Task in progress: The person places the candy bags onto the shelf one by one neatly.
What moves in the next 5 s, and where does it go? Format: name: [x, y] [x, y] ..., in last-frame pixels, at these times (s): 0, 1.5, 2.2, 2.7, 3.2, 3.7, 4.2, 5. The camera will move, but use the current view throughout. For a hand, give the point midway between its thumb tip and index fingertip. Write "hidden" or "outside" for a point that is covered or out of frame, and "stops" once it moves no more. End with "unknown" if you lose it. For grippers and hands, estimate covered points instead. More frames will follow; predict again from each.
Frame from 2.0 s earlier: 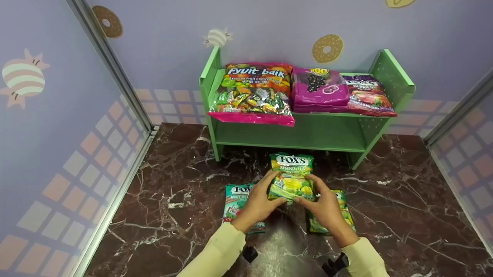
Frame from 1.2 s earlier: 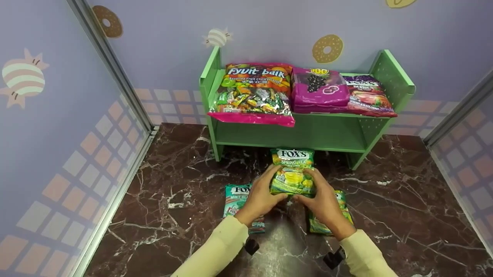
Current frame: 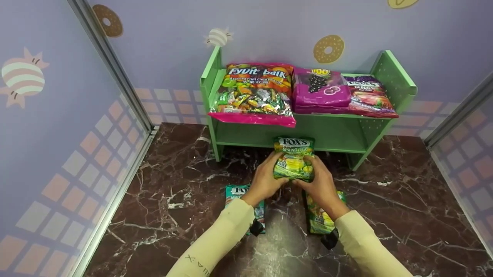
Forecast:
green and yellow Fox's candy bag: [293, 159] [294, 149] [294, 144] [297, 143] [305, 141] [316, 139] [323, 138] [335, 136]
left hand: [282, 161] [282, 152] [280, 157] [284, 159] [284, 162] [279, 172] [272, 187] [246, 203]
right hand: [296, 164] [298, 150] [301, 146] [304, 145] [312, 144] [322, 144] [331, 143] [342, 140]

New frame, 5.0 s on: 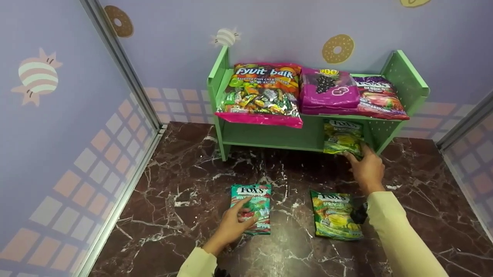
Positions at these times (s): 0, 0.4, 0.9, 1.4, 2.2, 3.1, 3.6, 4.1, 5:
left hand: [252, 204] [245, 204] [239, 206] [235, 207] stops
right hand: [351, 142] [353, 141] [354, 142] [346, 153] [297, 185] [262, 210] unknown

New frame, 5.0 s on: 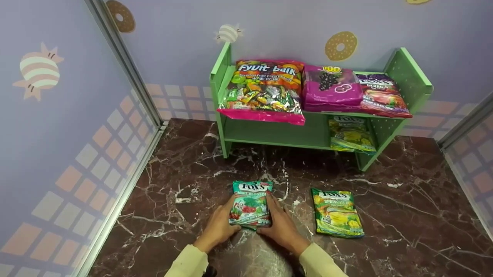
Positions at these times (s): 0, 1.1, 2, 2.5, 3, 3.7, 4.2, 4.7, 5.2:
teal Fox's mint candy bag: [251, 204] [258, 200] [268, 193] [276, 189] [282, 181] [289, 171] [295, 165] [298, 162] [300, 159]
left hand: [235, 207] [242, 203] [253, 196] [260, 191] [266, 184] [273, 173] [278, 167] [282, 163] [284, 159]
right hand: [260, 207] [267, 203] [279, 197] [287, 192] [292, 185] [299, 176] [305, 169] [308, 165] [308, 163]

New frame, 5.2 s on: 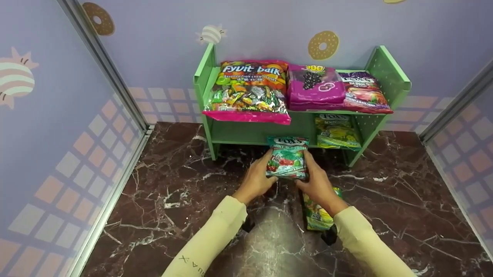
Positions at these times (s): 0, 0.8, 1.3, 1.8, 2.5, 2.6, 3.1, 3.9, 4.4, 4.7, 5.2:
teal Fox's mint candy bag: [287, 158] [288, 153] [289, 150] [290, 147] [291, 144] [291, 143] [291, 141] [290, 138] stops
left hand: [272, 159] [274, 155] [273, 154] [272, 154] [274, 159] [274, 158] [274, 156] [271, 152] [272, 150] stops
right hand: [296, 161] [298, 159] [302, 157] [297, 161] [302, 159] [303, 159] [302, 159] [301, 155] [302, 153] stops

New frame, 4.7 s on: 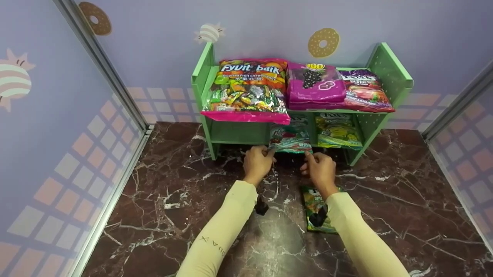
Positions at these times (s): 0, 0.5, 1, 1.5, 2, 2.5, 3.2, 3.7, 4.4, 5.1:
green and yellow Fox's candy bag: [322, 209] [322, 209] [322, 209] [322, 209] [322, 209] [322, 209] [322, 209] [327, 209] [318, 208] [303, 208]
left hand: [272, 149] [273, 147] [273, 150] [279, 156] [285, 168] [292, 185] [299, 198] [299, 205] [290, 202] [282, 202]
right hand: [302, 152] [303, 151] [306, 154] [308, 159] [315, 171] [325, 180] [338, 190] [338, 195] [331, 194] [316, 193]

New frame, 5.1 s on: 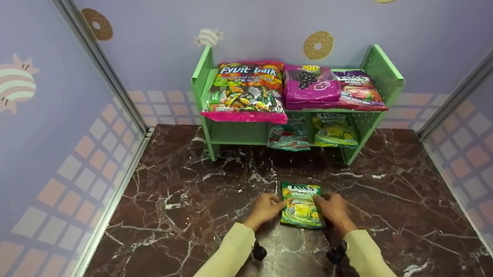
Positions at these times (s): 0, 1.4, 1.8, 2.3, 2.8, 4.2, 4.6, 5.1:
green and yellow Fox's candy bag: [302, 205] [275, 200] [271, 200] [269, 200] [267, 198] [257, 185] [254, 183] [252, 180]
left hand: [281, 200] [258, 198] [255, 196] [255, 198] [253, 194] [242, 184] [239, 183] [236, 180]
right hand: [315, 191] [289, 189] [284, 193] [281, 193] [280, 191] [270, 180] [269, 182] [260, 187]

